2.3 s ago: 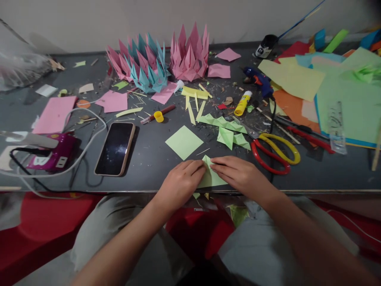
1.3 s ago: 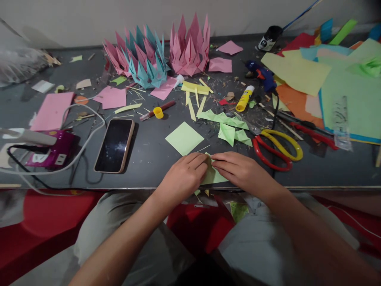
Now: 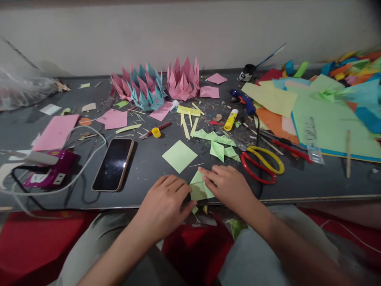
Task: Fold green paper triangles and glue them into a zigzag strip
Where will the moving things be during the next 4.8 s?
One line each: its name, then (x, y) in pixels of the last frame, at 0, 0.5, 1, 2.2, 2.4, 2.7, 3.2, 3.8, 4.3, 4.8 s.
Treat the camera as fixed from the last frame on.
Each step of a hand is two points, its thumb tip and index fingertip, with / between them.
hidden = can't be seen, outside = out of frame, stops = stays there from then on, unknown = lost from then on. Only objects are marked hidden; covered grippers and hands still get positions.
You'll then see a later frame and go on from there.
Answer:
creased green origami paper: (201, 188) (206, 180) (209, 173) (208, 172) (209, 172) (211, 172) (215, 173) (210, 176) (209, 177) (208, 178)
flat green paper square: (180, 156) (180, 156) (180, 156) (180, 156) (180, 156) (180, 156) (180, 156) (185, 168) (175, 164) (175, 164)
left hand: (192, 203)/(192, 194) (202, 195)/(202, 186) (203, 184)/(204, 183) (208, 195)/(209, 190) (208, 196)/(210, 191) (208, 195)/(210, 191) (208, 185)/(208, 181) (213, 186)/(208, 183) (212, 185)/(206, 176) (211, 185)/(205, 175)
right hand: (205, 177)/(199, 169) (209, 200)/(206, 195) (217, 184)/(215, 188) (212, 177)/(216, 179) (211, 181)/(216, 177) (220, 177)/(224, 172) (218, 172)/(220, 162) (214, 172)/(210, 172) (217, 177)/(209, 174) (216, 183)/(207, 179)

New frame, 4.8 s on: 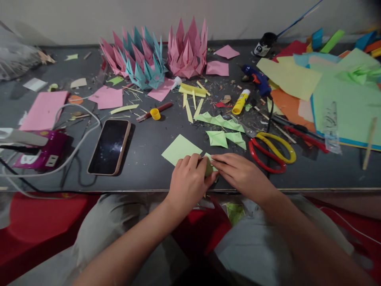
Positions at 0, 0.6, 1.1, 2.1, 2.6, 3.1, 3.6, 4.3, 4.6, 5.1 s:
creased green origami paper: (210, 164) (211, 166) (210, 166) (209, 166) (211, 168) (211, 169) (211, 168) (207, 166) (209, 161) (215, 154)
flat green paper square: (182, 151) (182, 151) (182, 151) (182, 151) (182, 151) (182, 151) (182, 151) (170, 148) (167, 157) (171, 165)
left hand: (213, 171)/(207, 160) (213, 170)/(208, 154) (212, 171)/(204, 152) (194, 161)/(202, 157) (202, 158)/(205, 156) (203, 159)/(205, 158) (203, 158)/(206, 158) (199, 160)/(202, 152) (196, 164)/(199, 161) (199, 159)/(205, 156)
right hand: (219, 169)/(208, 164) (223, 167)/(213, 164) (225, 164)/(219, 161) (219, 155)/(214, 155) (222, 160)/(212, 158) (222, 162)/(213, 160) (225, 159)/(214, 158) (216, 168)/(212, 166) (207, 179)/(207, 164) (210, 171)/(205, 164)

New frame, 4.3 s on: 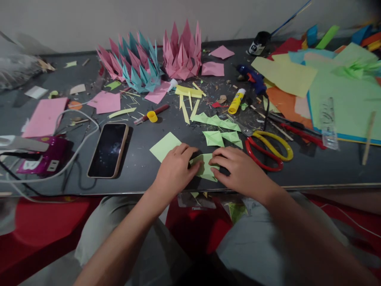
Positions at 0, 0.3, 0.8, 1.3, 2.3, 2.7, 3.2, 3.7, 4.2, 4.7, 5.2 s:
creased green origami paper: (204, 166) (206, 161) (211, 154) (201, 163) (204, 164) (202, 163) (201, 162) (201, 163) stops
flat green paper square: (167, 149) (165, 159) (168, 166) (168, 166) (168, 166) (168, 166) (168, 166) (168, 166) (168, 166) (169, 164) (165, 167)
left hand: (196, 161)/(199, 152) (193, 164)/(197, 162) (196, 160)/(202, 157) (197, 167)/(201, 164) (208, 178)/(204, 174) (209, 177)/(205, 174) (208, 178)/(208, 177) (206, 184)/(209, 177) (201, 183)/(206, 177) (206, 179)/(207, 176) (194, 178)/(193, 177)
right hand: (213, 168)/(209, 166) (204, 179)/(203, 164) (207, 171)/(203, 164) (214, 171)/(209, 172) (215, 169)/(213, 172) (210, 166)/(210, 167) (209, 165)/(211, 167) (212, 164)/(214, 163) (213, 163)/(213, 164) (210, 169)/(211, 165) (207, 172)/(211, 165)

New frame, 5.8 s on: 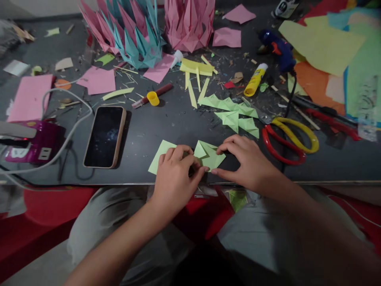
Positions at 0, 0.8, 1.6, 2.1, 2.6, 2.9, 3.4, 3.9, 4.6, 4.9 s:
creased green origami paper: (208, 156) (209, 158) (201, 153) (209, 149) (207, 148) (207, 148) (209, 145) (209, 144) (208, 144) (206, 145)
flat green paper square: (166, 159) (165, 156) (168, 137) stops
left hand: (203, 167)/(197, 170) (199, 163)/(203, 159) (182, 153)/(197, 154) (196, 161)/(204, 160) (198, 161)/(199, 160) (204, 162)/(200, 162) (218, 163)/(210, 162) (215, 160)/(210, 161) (208, 162)/(212, 163) (209, 172)/(213, 164)
right hand: (214, 168)/(218, 156) (218, 152)/(219, 145) (222, 151)/(215, 155) (228, 149)/(209, 149) (216, 164)/(204, 158) (226, 161)/(220, 164) (223, 154)/(223, 156) (220, 151)/(223, 154) stops

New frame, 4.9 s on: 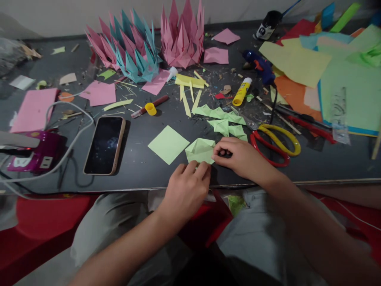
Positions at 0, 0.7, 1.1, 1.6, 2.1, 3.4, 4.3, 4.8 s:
left hand: (204, 176)/(208, 168) (199, 176)/(209, 171) (199, 171)/(205, 167) (198, 164)/(200, 165) (196, 162)/(199, 165) (192, 165)/(195, 166) (188, 153)/(196, 156) (190, 169)/(200, 163)
right hand: (214, 155)/(218, 159) (222, 153)/(222, 154) (213, 173)/(203, 172) (215, 174)/(203, 171) (214, 174)/(203, 169) (217, 165)/(204, 168) (212, 172)/(198, 166) (215, 170)/(202, 169)

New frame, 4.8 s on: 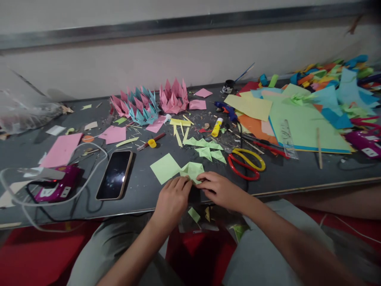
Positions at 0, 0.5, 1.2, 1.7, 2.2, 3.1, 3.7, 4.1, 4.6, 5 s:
creased green origami paper: (192, 172) (191, 172) (190, 172) (191, 172) (189, 171) (192, 172) (194, 174) (196, 176) stops
flat green paper square: (166, 168) (166, 168) (166, 168) (166, 168) (166, 168) (167, 167) (168, 164) (166, 161) (174, 164) (174, 164)
left hand: (185, 189)/(193, 183) (184, 197)/(195, 185) (183, 198)/(197, 185) (183, 196)/(197, 185) (190, 185)/(193, 181) (188, 171)/(188, 175) (194, 180)/(189, 165) (186, 176)/(189, 170) (187, 175)/(188, 174) (188, 175)/(190, 176)
right hand: (205, 187)/(195, 188) (204, 178)/(201, 182) (197, 175)/(191, 173) (199, 170)/(196, 166) (197, 166)/(195, 167) (195, 170)/(191, 168) (197, 172)/(191, 165) (201, 172)/(197, 167) (202, 172)/(204, 174) (204, 175)/(206, 175)

